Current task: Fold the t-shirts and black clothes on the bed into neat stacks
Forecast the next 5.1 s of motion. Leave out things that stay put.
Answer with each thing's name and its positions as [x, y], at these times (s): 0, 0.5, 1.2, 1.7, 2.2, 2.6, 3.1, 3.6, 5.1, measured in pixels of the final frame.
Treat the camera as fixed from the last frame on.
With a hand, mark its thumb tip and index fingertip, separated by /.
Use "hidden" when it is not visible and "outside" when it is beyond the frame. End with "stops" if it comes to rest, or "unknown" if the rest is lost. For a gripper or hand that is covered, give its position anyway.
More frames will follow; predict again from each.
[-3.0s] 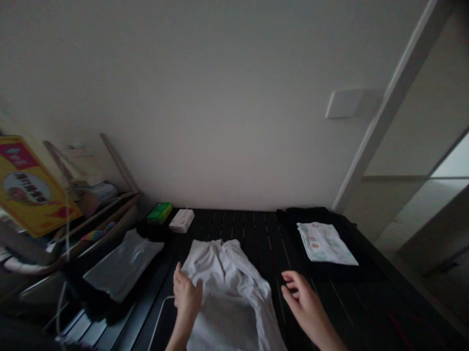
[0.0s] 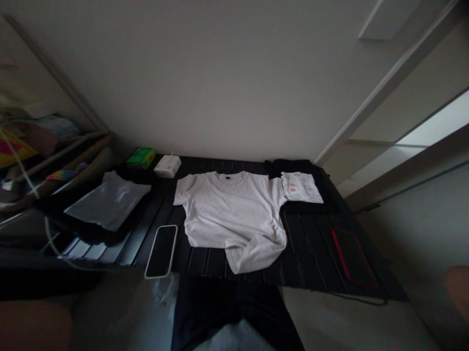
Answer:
white t-shirt: [232, 216] [232, 216] [232, 216] [231, 224] [228, 233] [229, 233] [229, 226] [233, 223] [240, 227]

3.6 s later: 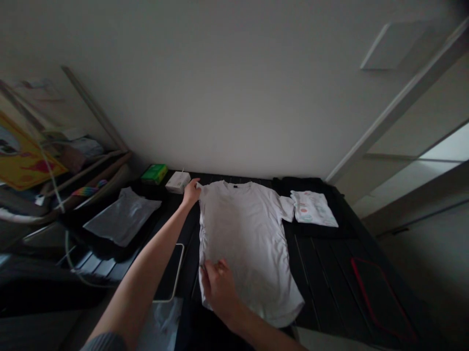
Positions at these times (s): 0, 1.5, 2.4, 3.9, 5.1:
white t-shirt: [242, 244] [249, 245] [238, 248] [239, 244] [308, 206]
left hand: [199, 190]/[200, 180] [235, 204]/[230, 191] [235, 208]/[235, 200] [221, 217]/[221, 200] [299, 218]/[301, 199]
right hand: [204, 271]/[201, 272] [267, 204]/[274, 193] [262, 279]/[257, 274] [256, 221]/[258, 206] [316, 209]/[309, 196]

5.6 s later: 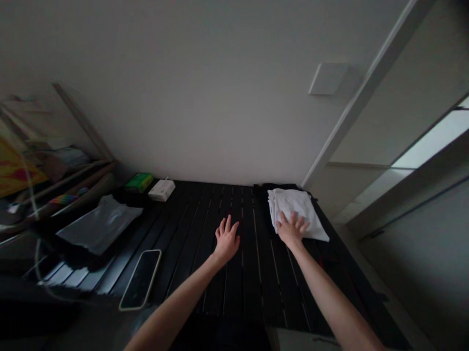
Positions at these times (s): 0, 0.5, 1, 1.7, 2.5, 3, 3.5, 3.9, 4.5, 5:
small gray buttoned t-shirt: [100, 223] [100, 223] [96, 227] [99, 226] [223, 255] [229, 267] [219, 228] [217, 232] [212, 242] [218, 240]
left hand: [235, 238]/[238, 224] [138, 229]/[139, 221] [114, 233]/[118, 229] [118, 234]/[122, 230] [199, 214]/[194, 211] [209, 234]/[209, 232] unknown
right hand: [279, 223]/[283, 214] [239, 246]/[242, 232] [239, 247]/[244, 236] [241, 248]/[245, 237] [239, 234]/[240, 226] [246, 230]/[241, 227] [250, 187]/[251, 176] [227, 242]/[224, 237] [236, 261]/[227, 253] [172, 311]/[179, 270]

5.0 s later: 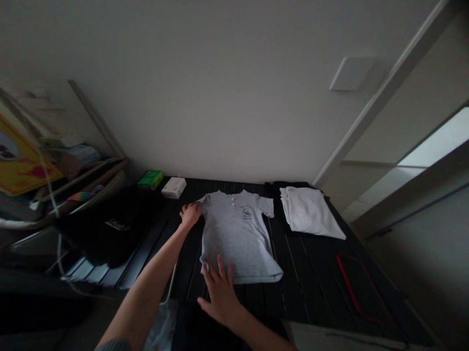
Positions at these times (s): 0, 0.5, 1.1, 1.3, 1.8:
small gray buttoned t-shirt: [237, 236] [245, 235] [245, 242] [243, 243] [235, 249]
left hand: [200, 208]/[201, 206] [230, 198]/[228, 186] [235, 229]/[236, 217] [231, 226]/[229, 214] [217, 220]/[214, 209]
right hand: [198, 304]/[202, 265] [228, 284]/[237, 256] [257, 230]/[263, 221] [258, 216]/[261, 213] [222, 216]/[224, 205]

